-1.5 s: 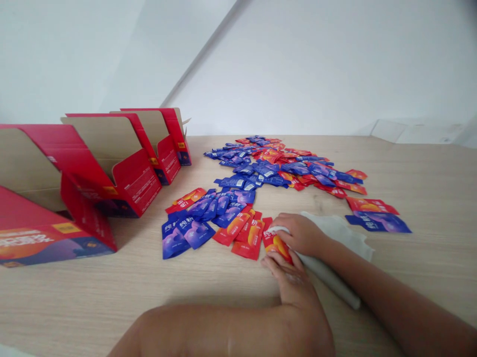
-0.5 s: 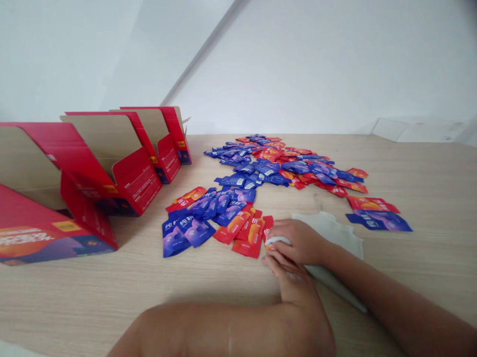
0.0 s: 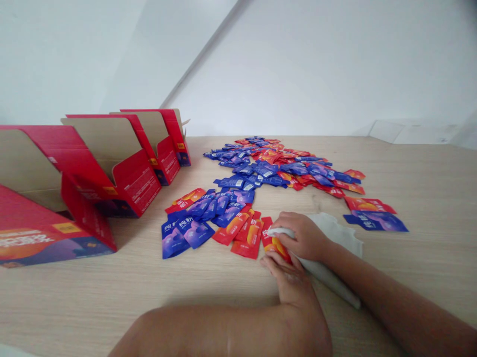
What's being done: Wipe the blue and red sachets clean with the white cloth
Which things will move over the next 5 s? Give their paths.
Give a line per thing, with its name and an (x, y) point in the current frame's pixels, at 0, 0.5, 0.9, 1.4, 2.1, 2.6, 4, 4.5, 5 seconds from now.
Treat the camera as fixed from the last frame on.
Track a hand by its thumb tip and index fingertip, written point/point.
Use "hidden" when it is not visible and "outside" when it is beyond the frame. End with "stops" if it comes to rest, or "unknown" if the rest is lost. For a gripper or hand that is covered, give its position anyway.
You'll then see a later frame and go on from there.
right hand: (279, 235)/(272, 235) (283, 228)/(276, 227) (278, 234)/(273, 236) (277, 243)/(269, 244) (276, 236)/(270, 238) (277, 237)/(272, 238) (277, 232)/(270, 233) (273, 243)/(265, 244) (275, 240)/(267, 238)

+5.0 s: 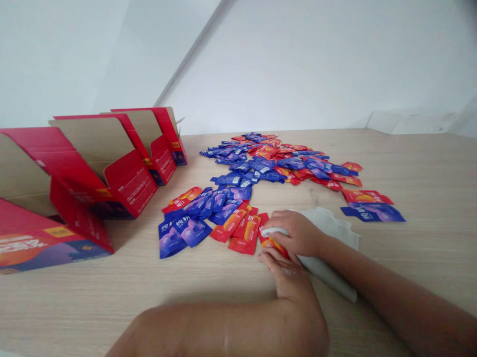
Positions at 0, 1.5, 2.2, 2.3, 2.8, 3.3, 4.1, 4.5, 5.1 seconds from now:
right hand: (273, 235)/(265, 235) (272, 232)/(267, 232) (274, 226)/(271, 226) (275, 224)/(273, 224) (273, 226)/(271, 226) (271, 233)/(268, 234) (275, 222)/(272, 222) (271, 229)/(266, 230) (268, 239)/(265, 239)

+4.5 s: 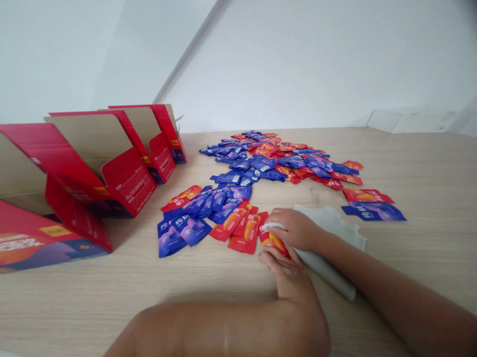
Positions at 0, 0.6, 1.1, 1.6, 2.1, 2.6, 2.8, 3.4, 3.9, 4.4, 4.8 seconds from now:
right hand: (271, 228)/(266, 228) (268, 238)/(265, 238) (272, 230)/(264, 227) (274, 224)/(267, 221) (274, 224)/(268, 222) (276, 229)/(267, 228) (278, 224)/(269, 222) stops

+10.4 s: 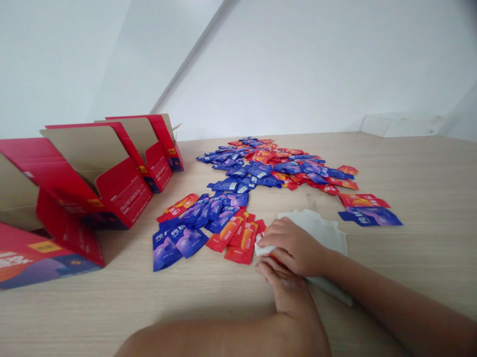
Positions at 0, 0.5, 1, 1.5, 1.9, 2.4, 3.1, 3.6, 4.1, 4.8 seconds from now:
right hand: (275, 247)/(261, 247) (276, 245)/(262, 243) (278, 237)/(263, 235) (277, 235)/(265, 234) (273, 241)/(261, 241) (272, 249)/(260, 247) (273, 240)/(263, 239) (272, 245)/(262, 243) (272, 248)/(261, 246) (273, 241)/(262, 239)

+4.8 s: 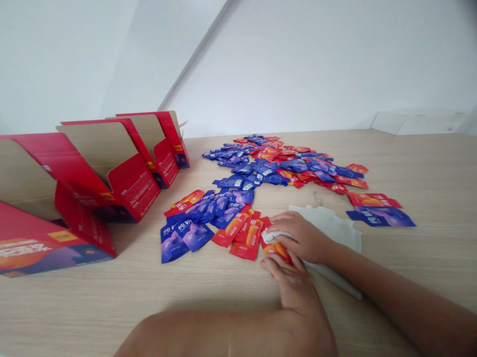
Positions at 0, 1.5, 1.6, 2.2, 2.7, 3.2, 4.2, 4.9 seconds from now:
white cloth: (330, 229) (331, 231) (326, 233) (327, 232) (332, 232) (336, 230) (339, 229) (340, 229)
right hand: (278, 238)/(268, 235) (280, 240)/(269, 237) (277, 249)/(265, 245) (278, 247)/(267, 244) (281, 240)/(270, 236) (282, 231)/(272, 227) stops

